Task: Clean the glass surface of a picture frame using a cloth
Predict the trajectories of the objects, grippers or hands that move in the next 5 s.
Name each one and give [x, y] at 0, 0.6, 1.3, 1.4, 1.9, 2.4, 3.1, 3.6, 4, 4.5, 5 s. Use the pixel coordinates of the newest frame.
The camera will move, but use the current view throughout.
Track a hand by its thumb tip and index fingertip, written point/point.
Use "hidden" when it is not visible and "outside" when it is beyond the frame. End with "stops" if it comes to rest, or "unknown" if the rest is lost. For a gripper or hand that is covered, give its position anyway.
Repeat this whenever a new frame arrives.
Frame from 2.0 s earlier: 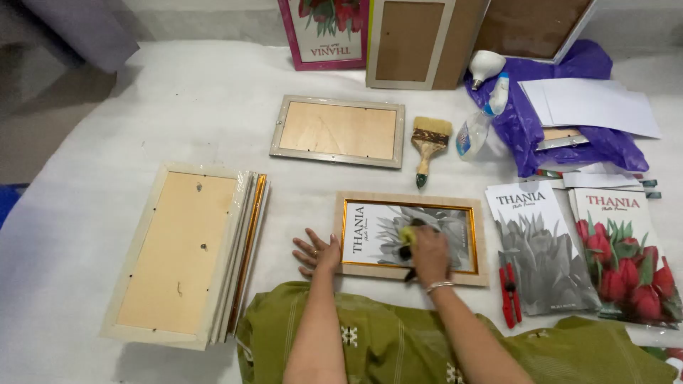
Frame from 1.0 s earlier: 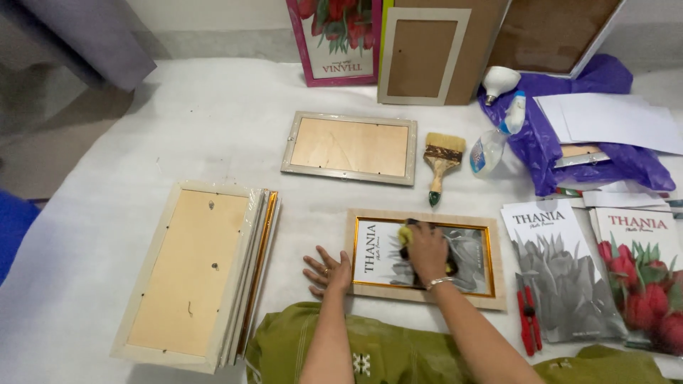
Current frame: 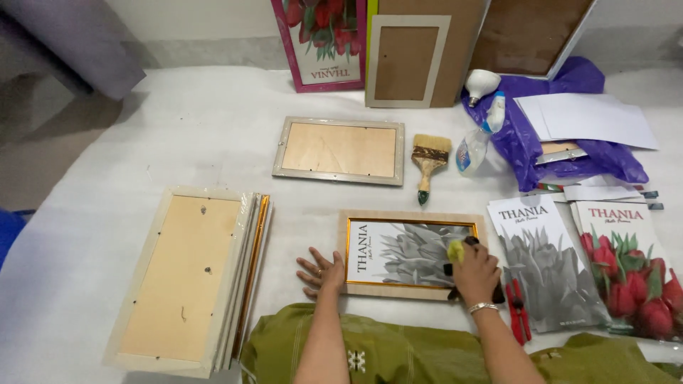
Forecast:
yellow and black cloth: [465, 265] [382, 269] [368, 272] [373, 276] [455, 285] [406, 281] [370, 272] [427, 266] [393, 259] [404, 251] [438, 251]
right hand: [459, 261]/[465, 244] [372, 273]/[366, 257] [352, 277]/[349, 260] [361, 280]/[356, 270] [443, 284]/[438, 274] [394, 283]/[392, 268] [359, 279]/[355, 260] [416, 259]/[425, 247] [386, 258]/[386, 241] [397, 246]/[399, 233] [425, 244]/[426, 229]

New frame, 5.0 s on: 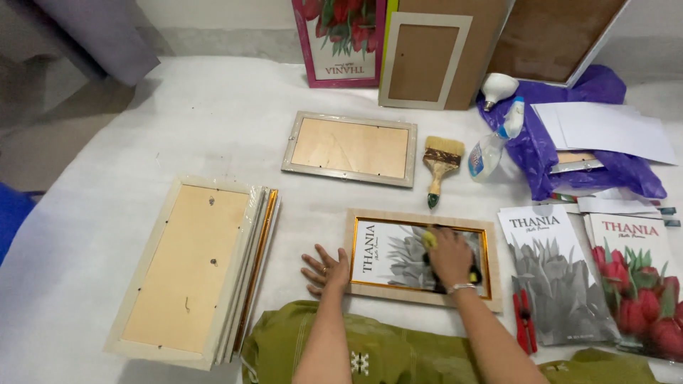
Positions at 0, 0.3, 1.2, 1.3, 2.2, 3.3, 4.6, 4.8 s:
yellow and black cloth: [444, 254] [460, 253] [469, 253] [473, 257] [480, 295] [431, 251] [385, 254] [386, 275]
right hand: [431, 246]/[433, 230] [454, 240]/[465, 238] [467, 236]/[477, 233] [464, 250]/[477, 239] [472, 300]/[459, 288] [416, 251]/[404, 238] [371, 258]/[360, 248] [374, 283]/[359, 274]

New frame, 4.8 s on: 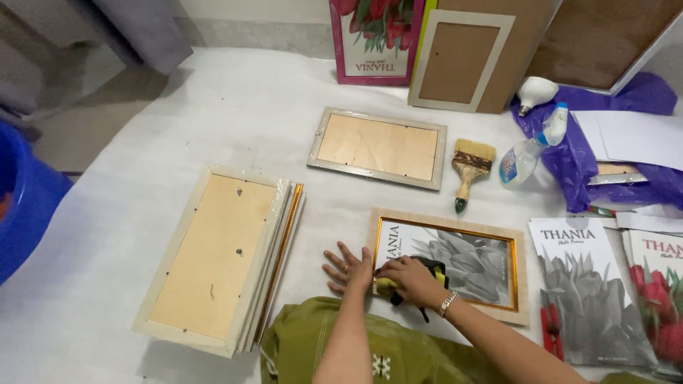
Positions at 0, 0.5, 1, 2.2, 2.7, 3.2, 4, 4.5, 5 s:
yellow and black cloth: [411, 281] [409, 254] [407, 242] [404, 258] [479, 280] [422, 274] [407, 250] [504, 308] [400, 274]
right hand: [398, 288]/[383, 277] [392, 253]/[383, 245] [388, 238]/[382, 229] [384, 259]/[381, 236] [461, 269]/[477, 254] [402, 273]/[399, 259] [382, 249]/[381, 237] [490, 295]/[493, 282] [381, 266]/[377, 255]

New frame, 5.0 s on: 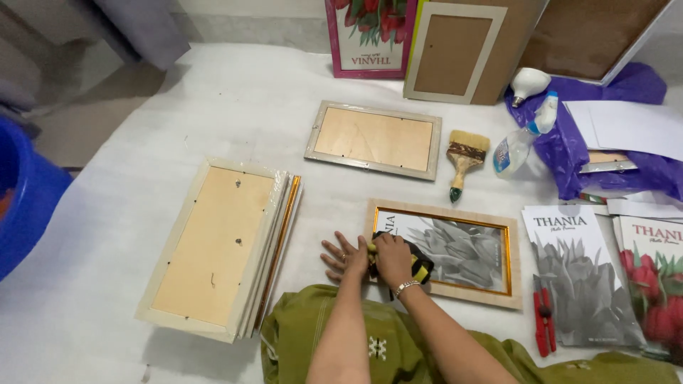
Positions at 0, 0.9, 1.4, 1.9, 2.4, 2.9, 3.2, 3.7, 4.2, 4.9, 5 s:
yellow and black cloth: [398, 261] [479, 294] [404, 254] [408, 249] [417, 235] [410, 266] [445, 232] [462, 270] [470, 277] [490, 290] [499, 292]
right hand: [379, 254]/[375, 244] [461, 284]/[456, 274] [384, 253]/[378, 249] [387, 251]/[382, 241] [400, 233]/[393, 217] [394, 277]/[384, 268] [431, 229]/[422, 217] [447, 271]/[436, 256] [452, 286]/[445, 266] [483, 292]/[471, 284] [489, 292]/[476, 282]

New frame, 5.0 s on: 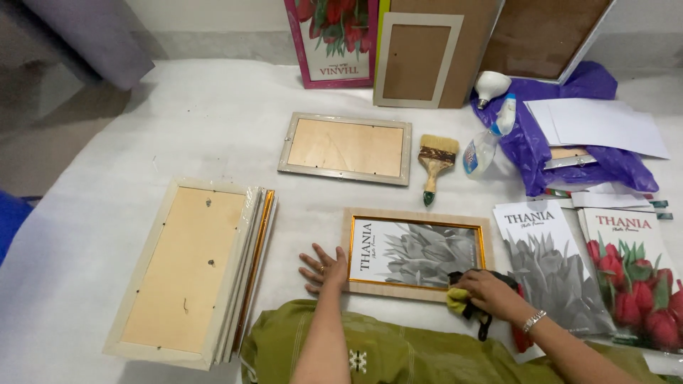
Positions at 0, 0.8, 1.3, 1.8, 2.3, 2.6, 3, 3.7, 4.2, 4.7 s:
yellow and black cloth: [479, 295] [488, 281] [485, 292] [488, 249] [480, 296] [388, 285] [441, 288] [371, 270] [431, 262] [421, 254]
right hand: [469, 297]/[456, 288] [472, 275]/[467, 259] [472, 285]/[474, 276] [470, 241]/[469, 228] [466, 296]/[458, 285] [370, 288]/[363, 270] [431, 280]/[433, 268] [360, 262]/[360, 243] [422, 251]/[435, 242] [413, 248]/[418, 229]

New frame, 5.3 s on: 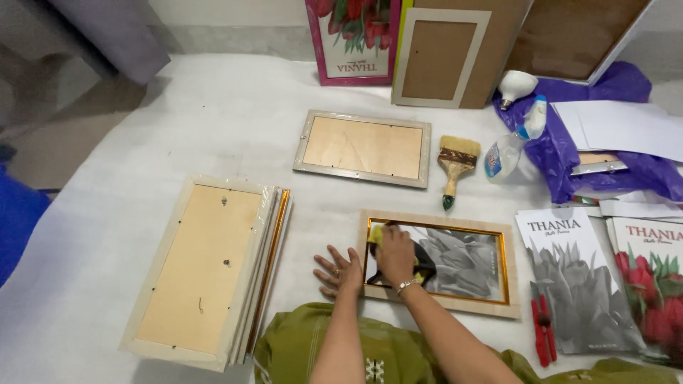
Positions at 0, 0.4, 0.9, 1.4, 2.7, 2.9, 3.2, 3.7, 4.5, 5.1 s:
yellow and black cloth: [396, 253] [402, 276] [403, 241] [420, 291] [476, 296] [479, 263] [480, 272] [493, 257] [487, 258] [392, 253]
right hand: [378, 249]/[384, 229] [384, 287]/[373, 272] [384, 238]/[378, 223] [400, 294]/[393, 282] [460, 296]/[450, 284] [463, 259]/[455, 248] [466, 265]/[458, 255] [482, 245]/[482, 234] [486, 239]/[490, 237] [373, 250]/[367, 238]

